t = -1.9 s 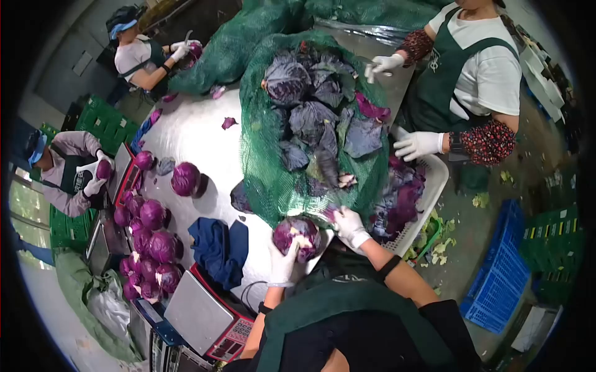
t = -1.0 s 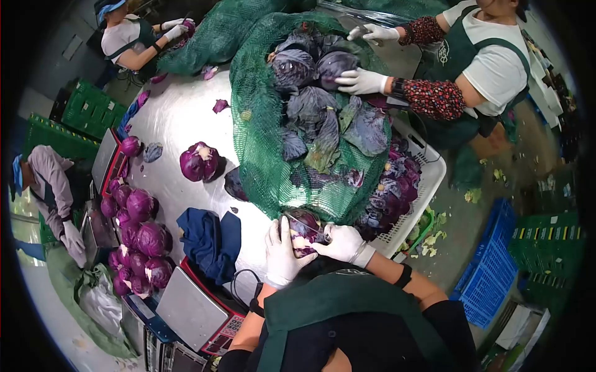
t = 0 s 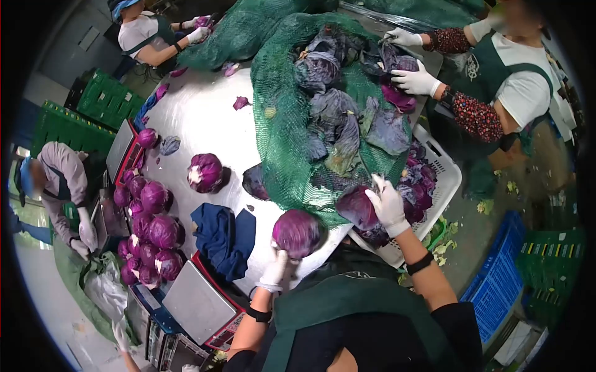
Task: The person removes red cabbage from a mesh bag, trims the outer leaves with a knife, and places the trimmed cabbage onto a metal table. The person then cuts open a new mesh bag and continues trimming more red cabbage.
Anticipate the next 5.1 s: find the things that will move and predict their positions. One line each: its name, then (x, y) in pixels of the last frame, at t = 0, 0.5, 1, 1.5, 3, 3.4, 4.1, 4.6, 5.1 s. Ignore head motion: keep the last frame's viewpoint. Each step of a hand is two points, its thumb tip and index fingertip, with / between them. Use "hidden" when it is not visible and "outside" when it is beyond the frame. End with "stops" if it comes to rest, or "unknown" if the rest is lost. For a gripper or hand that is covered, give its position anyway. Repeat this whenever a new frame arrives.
trimming knife: (380, 184) (334, 192) (346, 198) (360, 205) (324, 196) (360, 176) (367, 168) (366, 168) (350, 180)
red cabbage: (297, 233) (332, 204) (342, 198) (337, 217) (329, 210) (330, 214) (336, 208) (340, 210) (336, 219)
left hand: (289, 253)/(279, 242) (345, 221)/(315, 186) (346, 216)/(323, 179) (350, 234)/(317, 201) (339, 226)/(310, 192) (335, 234)/(305, 200) (343, 223)/(318, 193) (340, 231)/(337, 202) (340, 238)/(326, 203)
right hand: (371, 190)/(373, 180) (344, 207)/(351, 181) (369, 178)/(366, 178) (353, 211)/(359, 195) (336, 209)/(337, 187) (352, 200)/(358, 167) (357, 195)/(367, 161) (366, 184)/(371, 182) (355, 192)/(362, 191)

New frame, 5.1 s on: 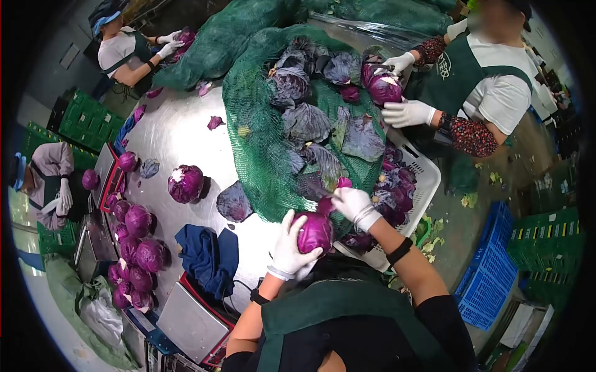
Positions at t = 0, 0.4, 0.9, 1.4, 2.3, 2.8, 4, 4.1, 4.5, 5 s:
trimming knife: (324, 193) (316, 216) (319, 208) (308, 220) (288, 239) (316, 198) (289, 136) (302, 150) (280, 181) (377, 174)
red cabbage: (313, 233) (305, 227) (297, 222) (268, 235) (145, 175) stops
red cabbage: (186, 184) (186, 184) (186, 184) (186, 184) (178, 182) (135, 215) (149, 205) stops
red cabbage: (306, 125) (306, 125) (306, 125) (306, 125) (306, 125) (306, 125) (298, 131) (296, 139) (293, 157) (293, 231)
left hand: (319, 250)/(301, 218) (313, 243)/(285, 209) (303, 231)/(271, 214) (257, 236)/(265, 220) (190, 174)/(160, 183) (137, 226)/(143, 211) (229, 188)/(226, 175) (269, 182)/(267, 168) (273, 157)/(291, 156) (302, 239)/(273, 211)
right hand: (330, 204)/(337, 203) (321, 227)/(323, 208) (318, 229)/(333, 203) (363, 206)/(366, 198) (300, 250)/(290, 227) (320, 209)/(318, 193) (301, 143)/(296, 122) (317, 153)/(306, 138) (296, 181)/(279, 168) (362, 188)/(360, 182)

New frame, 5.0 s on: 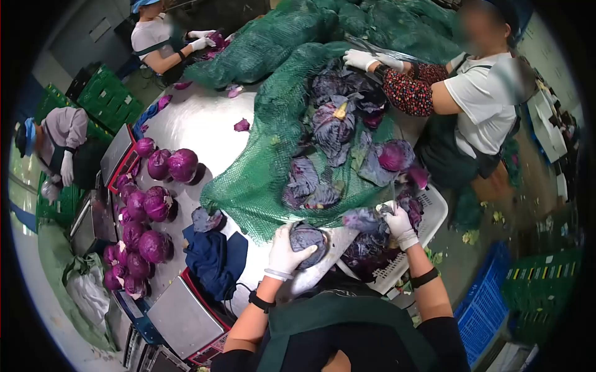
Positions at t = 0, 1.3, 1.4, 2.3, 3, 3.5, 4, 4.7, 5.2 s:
trimming knife: (393, 200) (333, 233) (333, 228) (334, 241) (336, 233) (337, 229) (361, 226) (364, 220) (366, 216)
red cabbage: (306, 244) (309, 243) (318, 241) (315, 251) (291, 252) (317, 236) (312, 245) (308, 257) (193, 230)
left hand: (315, 253)/(290, 222) (311, 251)/(286, 225) (318, 243)/(292, 221) (318, 259)/(307, 237) (267, 240)/(282, 239) (327, 247)/(315, 228) (317, 263)/(303, 235) (314, 266)/(295, 238) (172, 239)/(187, 217)
right hand: (378, 211)/(377, 206) (331, 248)/(330, 224) (340, 245)/(339, 223) (335, 260)/(340, 249) (363, 223)/(364, 214) (336, 243)/(336, 228) (352, 214)/(349, 211) (353, 227)/(357, 226) (361, 231)/(358, 224)

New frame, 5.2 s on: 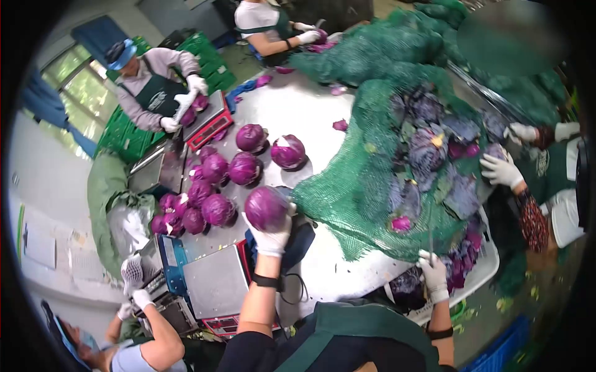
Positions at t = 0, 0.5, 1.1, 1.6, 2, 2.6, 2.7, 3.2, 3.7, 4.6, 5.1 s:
trimming knife: (431, 247) (443, 178) (455, 192) (442, 254) (411, 259) (468, 275) (443, 289) (405, 268) (404, 261) (389, 253) (417, 236)
red cabbage: (267, 208) (217, 214) stops
red cabbage: (427, 147) (427, 147) (431, 181) (418, 227) (386, 251) (377, 263) (380, 259) (387, 258) (392, 263) (378, 267) (385, 273)
left hand: (247, 210)/(268, 194) (309, 176)/(326, 174) (409, 165)/(408, 160) (409, 248)/(410, 200) (385, 276)/(377, 237) (377, 290)/(365, 252) (381, 289)/(367, 253) (391, 288)/(381, 248) (385, 289)/(385, 244) (385, 272)/(372, 241) (379, 284)/(381, 252)
right hand: (422, 260)/(421, 253) (434, 178)/(434, 171) (440, 198)/(448, 191) (436, 245)/(439, 224) (415, 234)/(413, 235) (457, 283)/(462, 281) (433, 290)/(437, 288) (406, 283)/(409, 281) (404, 274)/(408, 264) (393, 273)/(395, 256) (416, 244)/(417, 245)

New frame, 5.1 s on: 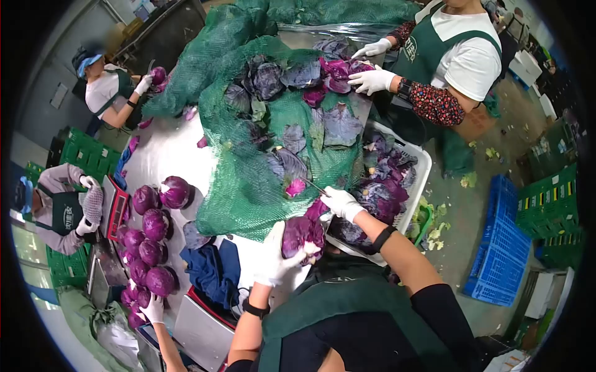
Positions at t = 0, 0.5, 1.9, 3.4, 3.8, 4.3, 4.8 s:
trimming knife: (319, 188) (288, 216) (363, 142) (329, 192) (275, 220) (292, 227) (309, 233)
red cabbage: (303, 238) (294, 239) (280, 236) (281, 222) (287, 224) (295, 234) (309, 228)
left hand: (304, 251)/(282, 224) (304, 264)/(271, 230) (267, 233)/(265, 223) (253, 222)/(282, 218) (267, 215)/(278, 222) (296, 245)/(280, 221) (320, 239)/(293, 210)
right hand: (322, 195)/(325, 194) (294, 226)/(304, 223) (369, 160)/(372, 145) (323, 196)/(325, 197) (292, 226)/(286, 203) (312, 221)/(309, 187) (326, 232)/(334, 222)

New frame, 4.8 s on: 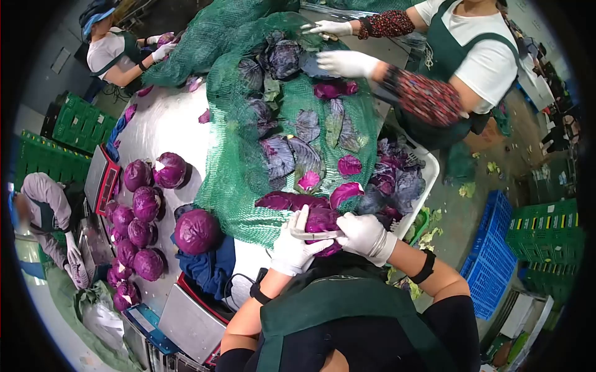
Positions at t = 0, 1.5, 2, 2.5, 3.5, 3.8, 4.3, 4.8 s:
trimming knife: (319, 235) (389, 188) (383, 197) (402, 216) (374, 208) (390, 160) (288, 158) hidden
red cabbage: (320, 231) (221, 231) hidden hidden (151, 228) stops
red cabbage: (258, 115) (258, 115) (258, 115) (258, 115) (258, 115) (258, 115) (278, 180) (303, 214)
green mesh bag: (281, 138) (281, 138) (281, 138) (281, 138) (315, 140) (313, 145) (314, 133) (314, 133)
left hand: (329, 242)/(303, 207) (214, 232)/(223, 215) (158, 232)/(161, 226) (131, 226)/(131, 229) (294, 187)/(294, 176) (243, 219)/(245, 216) (280, 195)/(253, 170) (310, 228)/(282, 194)
right hand: (336, 236)/(346, 227) (392, 204)/(393, 198) (384, 211)/(387, 205) (404, 225)/(407, 219) (393, 212)/(379, 203) (398, 180)/(395, 165) (288, 168)/(294, 152) (329, 202)/(331, 204)

